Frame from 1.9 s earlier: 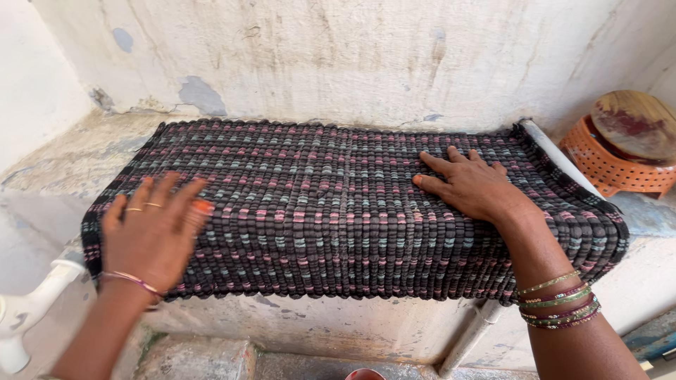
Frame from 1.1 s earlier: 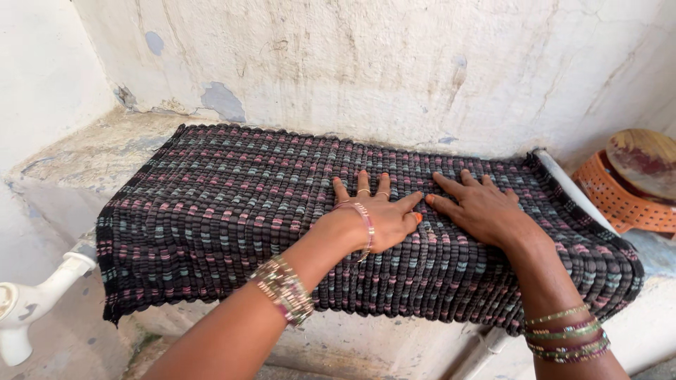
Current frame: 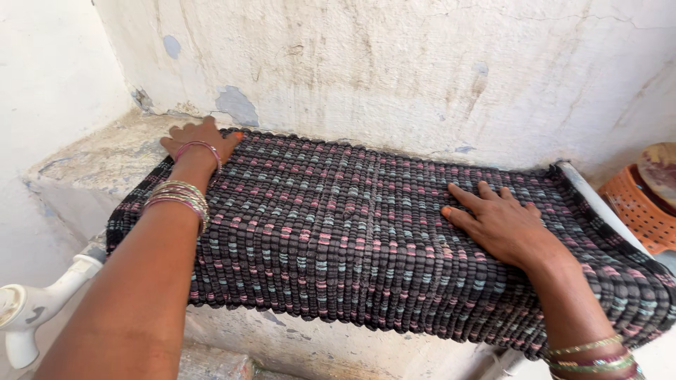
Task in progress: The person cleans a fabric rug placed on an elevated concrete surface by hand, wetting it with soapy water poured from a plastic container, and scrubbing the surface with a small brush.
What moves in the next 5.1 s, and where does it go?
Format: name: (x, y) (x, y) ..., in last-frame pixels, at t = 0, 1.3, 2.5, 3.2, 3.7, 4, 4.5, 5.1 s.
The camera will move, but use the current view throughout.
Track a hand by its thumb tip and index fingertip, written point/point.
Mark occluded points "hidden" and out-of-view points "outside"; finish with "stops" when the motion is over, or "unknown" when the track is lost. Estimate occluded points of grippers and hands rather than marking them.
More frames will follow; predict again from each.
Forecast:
black woven rug with pink and teal stripes: (370, 232) (400, 239) (403, 242) (374, 231) (377, 233) (380, 238) (376, 232) (376, 235)
left hand: (238, 136)/(204, 123) (393, 197)/(373, 171) (341, 264)/(346, 215) (194, 51)/(191, 35) (323, 157)/(299, 142) (393, 223)/(390, 200) (215, 208)/(210, 184) (237, 183)/(223, 169)

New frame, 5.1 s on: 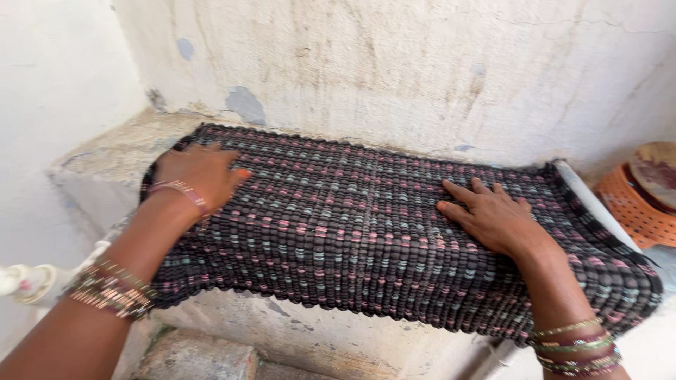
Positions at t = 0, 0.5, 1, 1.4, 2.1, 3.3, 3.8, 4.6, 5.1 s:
black woven rug with pink and teal stripes: (375, 226) (362, 225) (349, 220) (349, 218) (352, 221) (358, 222) stops
left hand: (245, 175)/(232, 162) (428, 221)/(426, 197) (421, 203)/(426, 181) (419, 196)/(419, 175) (421, 215)/(415, 197) (431, 259)/(422, 207) (424, 273)/(423, 208) stops
right hand: (441, 207)/(448, 184) (448, 214)/(457, 185) (457, 227)/(472, 187) (455, 224)/(467, 198) (457, 222)/(466, 194) (454, 234)/(445, 221) (457, 228)/(445, 217) (453, 212)/(451, 208) (460, 197)/(458, 191)

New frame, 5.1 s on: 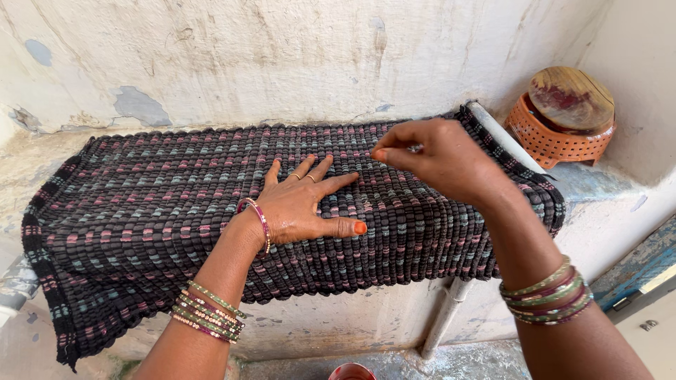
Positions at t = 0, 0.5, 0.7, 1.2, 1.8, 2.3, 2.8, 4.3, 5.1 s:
black woven rug with pink and teal stripes: (289, 205) (289, 205) (292, 203) (290, 198) (307, 199) (321, 202) (298, 199) (295, 195) (290, 203)
left hand: (361, 238)/(353, 179) (352, 188)/(341, 157) (348, 172)/(343, 147) (336, 144)/(324, 124) (404, 176)/(397, 146) (441, 192)/(434, 168) (392, 149)/(382, 123) (353, 145)/(351, 123) (319, 159)/(301, 134)
right hand: (380, 158)/(379, 152) (365, 189)/(369, 159) (355, 176)/(361, 146) (414, 173)/(410, 146) (433, 160)/(412, 146) (458, 129)/(438, 122) (440, 139)/(433, 129) (435, 123)/(439, 121) (427, 135)/(434, 130)

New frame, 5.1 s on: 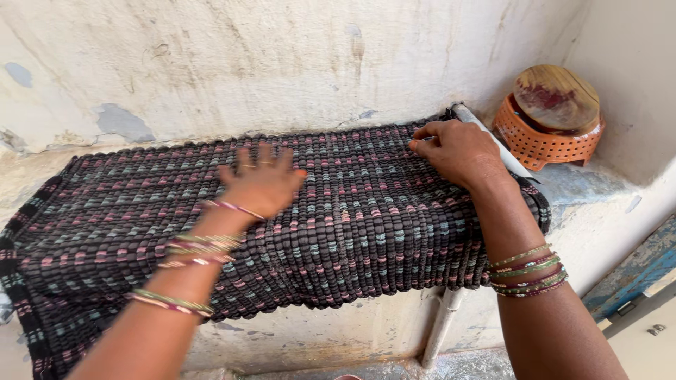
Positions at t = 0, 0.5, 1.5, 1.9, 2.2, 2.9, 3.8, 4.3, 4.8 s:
black woven rug with pink and teal stripes: (275, 220) (275, 219) (267, 226) (272, 230) (278, 227) (268, 224) (290, 225) (287, 224) (279, 226)
left hand: (304, 173)/(286, 149) (445, 237)/(424, 196) (122, 203)/(124, 201) (123, 214)/(121, 190) (250, 189)/(229, 166) (378, 199)/(377, 174) (216, 170)/(209, 150) (253, 179)/(232, 153) (337, 193)/(321, 163)
right hand: (411, 145)/(419, 139) (413, 151)/(420, 139) (403, 178)/(412, 159) (400, 179)/(409, 159) (402, 178)/(410, 159) (401, 205)/(412, 174) (380, 190)/(405, 169) (379, 187)/(410, 181) (376, 192)/(387, 171)

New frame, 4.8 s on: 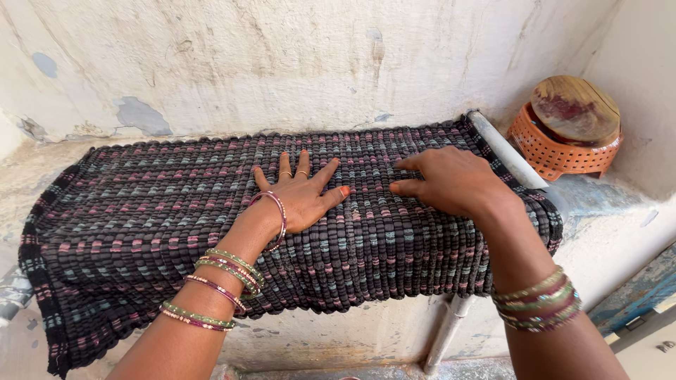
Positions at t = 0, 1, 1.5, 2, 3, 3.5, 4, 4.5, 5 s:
left hand: (349, 188)/(333, 159) (350, 188)/(335, 161) (351, 192)/(336, 162) (350, 193)/(336, 162) (352, 192)/(338, 162) (351, 191)/(336, 160) (351, 191)/(336, 161) (351, 189)/(336, 161) (334, 184)/(333, 175)
right hand: (387, 188)/(399, 169) (406, 192)/(403, 188) (416, 167)/(422, 183) (464, 151)/(479, 167) (496, 140)/(499, 156) (421, 163)/(422, 174) (399, 173)/(397, 178) (363, 201)/(367, 202) (359, 188)/(364, 160)

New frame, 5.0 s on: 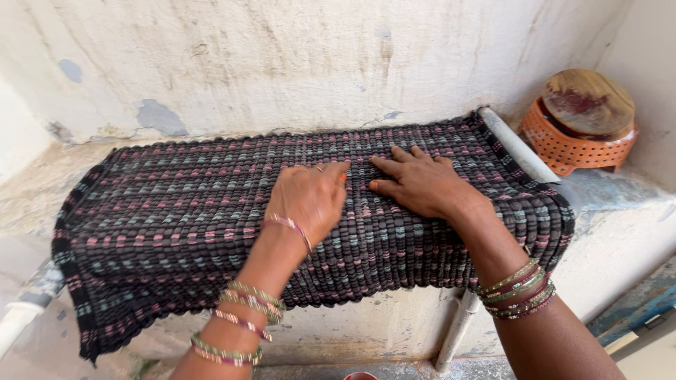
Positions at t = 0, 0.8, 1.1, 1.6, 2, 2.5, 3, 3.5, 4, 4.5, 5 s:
black woven rug with pink and teal stripes: (308, 213) (318, 217) (320, 213) (323, 215) (321, 215) (321, 216) (323, 216) (320, 213) (323, 213) (320, 216) (320, 219)
left hand: (344, 182)/(344, 174) (174, 209)/(172, 182) (348, 235)/(352, 192) (258, 207)/(263, 187) (357, 191)/(355, 164) (237, 172)/(229, 148) (228, 182)/(208, 162) (329, 230)/(334, 198) (166, 204)/(166, 183) (346, 220)/(344, 195) (283, 187)/(287, 164)

